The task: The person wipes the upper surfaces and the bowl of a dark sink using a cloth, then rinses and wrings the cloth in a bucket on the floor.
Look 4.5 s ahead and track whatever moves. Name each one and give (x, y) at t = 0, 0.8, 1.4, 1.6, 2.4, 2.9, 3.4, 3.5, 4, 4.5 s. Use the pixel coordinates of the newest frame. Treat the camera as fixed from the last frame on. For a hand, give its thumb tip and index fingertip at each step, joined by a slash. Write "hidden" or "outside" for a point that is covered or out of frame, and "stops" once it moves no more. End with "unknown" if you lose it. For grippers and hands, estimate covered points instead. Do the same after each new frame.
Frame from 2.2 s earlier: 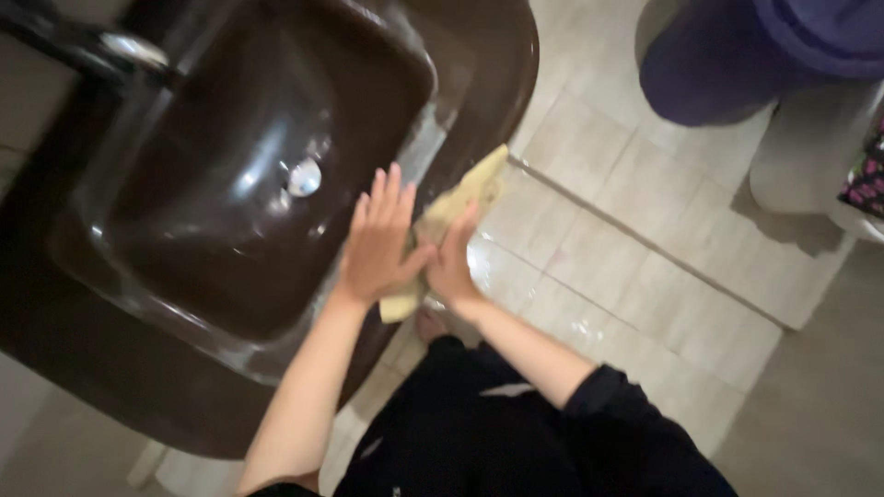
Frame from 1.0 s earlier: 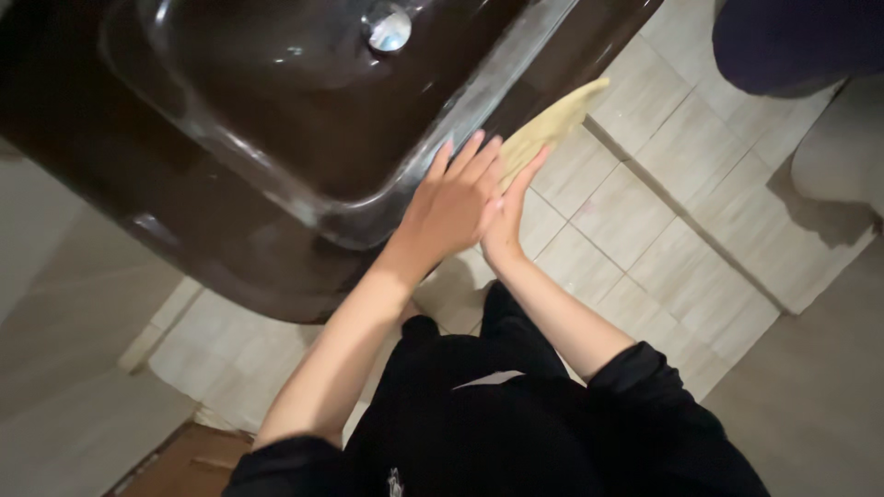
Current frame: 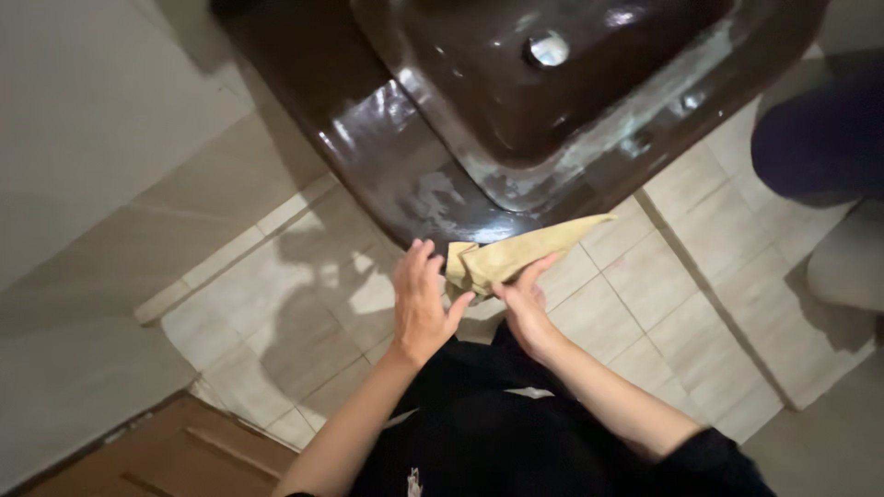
yellow cleaning cloth: (508, 255) (436, 208) (380, 120) (366, 105) (384, 117) (352, 77) outside outside outside outside
left hand: (473, 293)/(439, 251) (432, 237)/(373, 224) (366, 126)/(307, 103) (360, 107)/(299, 78) (331, 70)/(266, 25) (276, 22)/(269, 19) outside outside outside outside
right hand: (502, 283)/(551, 252) (478, 230)/(467, 208) (406, 179)/(376, 116) (397, 173)/(371, 102) (374, 157)/(347, 90) (336, 106)/(314, 32) outside outside outside outside

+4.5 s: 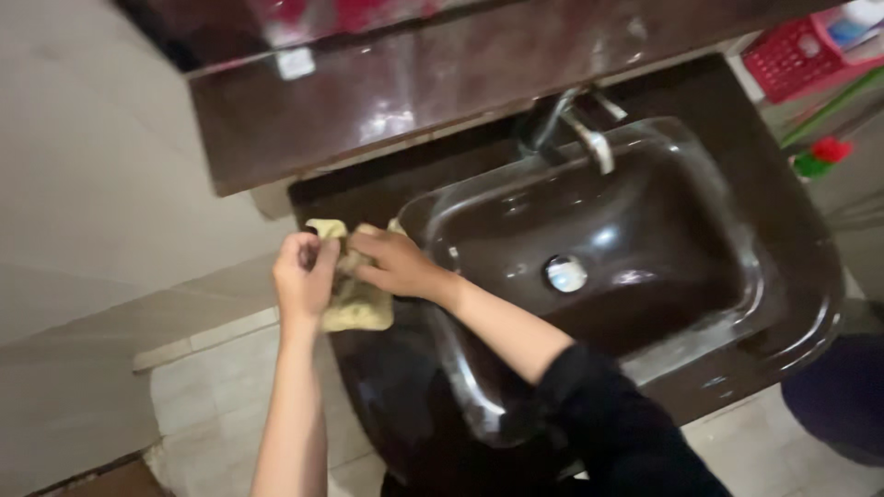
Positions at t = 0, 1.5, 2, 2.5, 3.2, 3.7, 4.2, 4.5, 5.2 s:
yellow cleaning cloth: (352, 283) (539, 163) (575, 255) (486, 200) (484, 209) (480, 217) (467, 218) (474, 214) (537, 223)
left hand: (329, 245)/(320, 248) (455, 267)/(406, 221) (478, 294)/(423, 244) (474, 286)/(417, 242) (474, 289)/(417, 245) (476, 291)/(418, 246) (475, 290)/(412, 244) stops
right hand: (355, 271)/(350, 250) (553, 119)/(547, 115) (596, 231)/(580, 225) (475, 143)/(475, 122) (471, 163)/(468, 131) (482, 155)/(483, 125) (472, 158)/(472, 148) (500, 197)/(497, 181) (565, 230)/(578, 190)

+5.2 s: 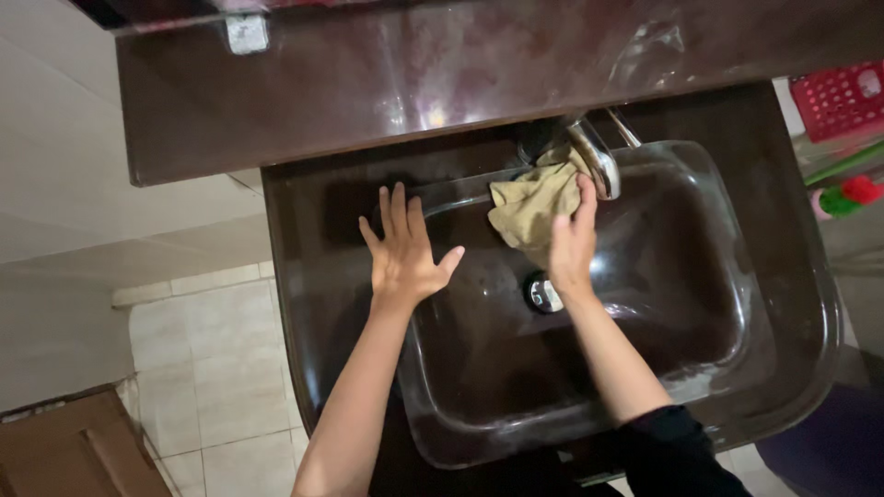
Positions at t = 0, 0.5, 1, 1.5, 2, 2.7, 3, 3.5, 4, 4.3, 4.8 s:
yellow cleaning cloth: (536, 204) (487, 194) (552, 188) (651, 196) (678, 213) (728, 348) (730, 431) outside outside outside outside
left hand: (460, 252)/(410, 199) (462, 248)/(412, 198) (453, 243)/(415, 197) (420, 237)/(401, 196) (429, 255)/(412, 216) (466, 252)/(454, 243) (678, 441)/(706, 393) outside outside outside outside
right hand: (561, 216)/(582, 180) (484, 232)/(485, 195) (571, 214)/(559, 188) (668, 198)/(675, 171) (657, 230)/(678, 190) (717, 378)/(736, 358) (734, 460)/(744, 441) outside outside outside outside

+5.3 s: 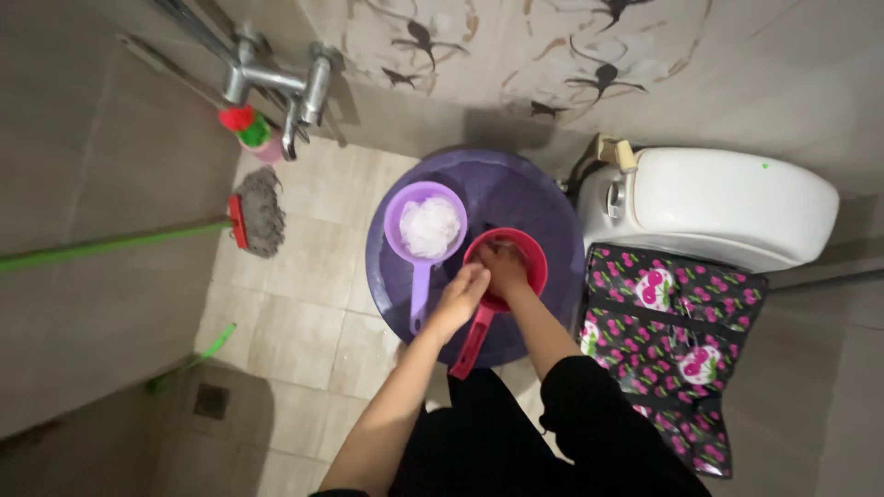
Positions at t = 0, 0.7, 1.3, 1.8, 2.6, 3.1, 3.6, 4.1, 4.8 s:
yellow cleaning cloth: (500, 257) (489, 259) (498, 252) hidden hidden (286, 370) outside outside outside
left hand: (486, 276)/(484, 269) (473, 244)/(483, 240) (485, 230)/(502, 239) (479, 235)/(493, 238) (474, 238)/(490, 243) (281, 355)/(271, 351) outside outside outside
right hand: (476, 276)/(480, 251) (491, 250)/(496, 238) (502, 237)/(495, 233) (500, 235)/(490, 235) (496, 233)/(487, 234) (290, 362)/(278, 351) outside outside outside

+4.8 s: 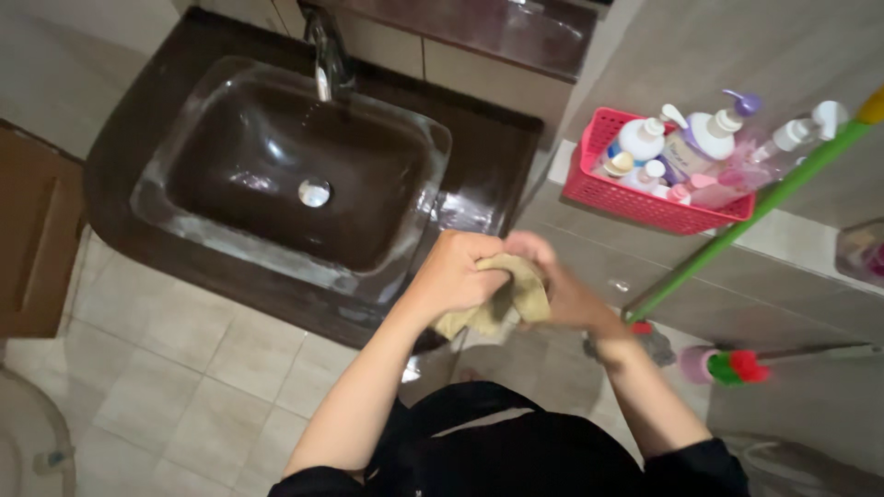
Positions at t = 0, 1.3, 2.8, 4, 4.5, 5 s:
yellow cleaning cloth: (497, 298) (479, 212) (514, 114) (477, 265) (463, 265) (497, 207)
left hand: (501, 275)/(503, 268) (478, 235)/(480, 194) (515, 133)/(512, 94) (456, 299)/(471, 261) (468, 288)/(456, 238) (501, 200)/(491, 161)
right hand: (513, 320)/(514, 235) (479, 231)/(506, 201) (524, 127)/(538, 94) (470, 288)/(490, 256) (463, 279)/(486, 244) (496, 206)/(516, 172)

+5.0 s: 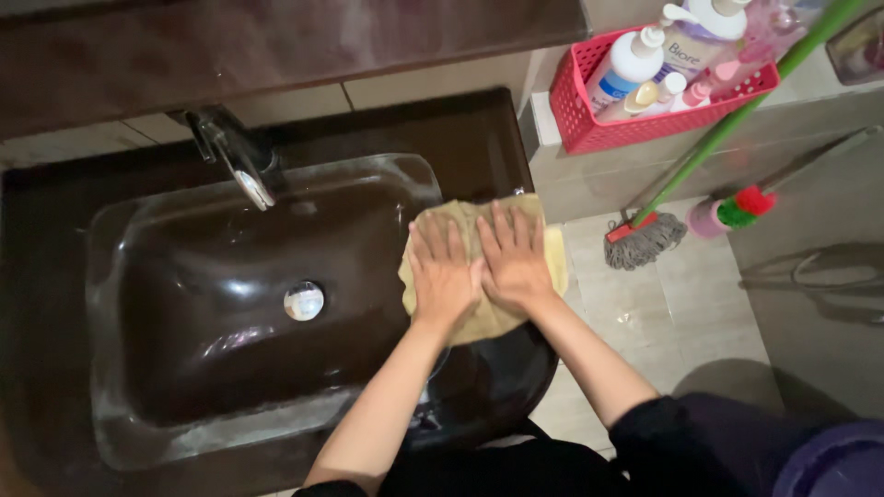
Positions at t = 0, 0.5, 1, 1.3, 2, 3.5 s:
yellow cleaning cloth: (481, 268) (473, 180) (469, 195) (493, 229) (419, 232) (291, 460)
left hand: (482, 259)/(450, 221) (475, 166)/(446, 134) (459, 201)/(437, 167) (456, 243)/(443, 231) (371, 207)/(372, 197) (293, 462)/(300, 415)
right hand: (479, 265)/(482, 219) (474, 171)/(483, 133) (465, 200)/(477, 161) (482, 248)/(486, 206) (481, 261)/(468, 244) (286, 443)/(284, 435)

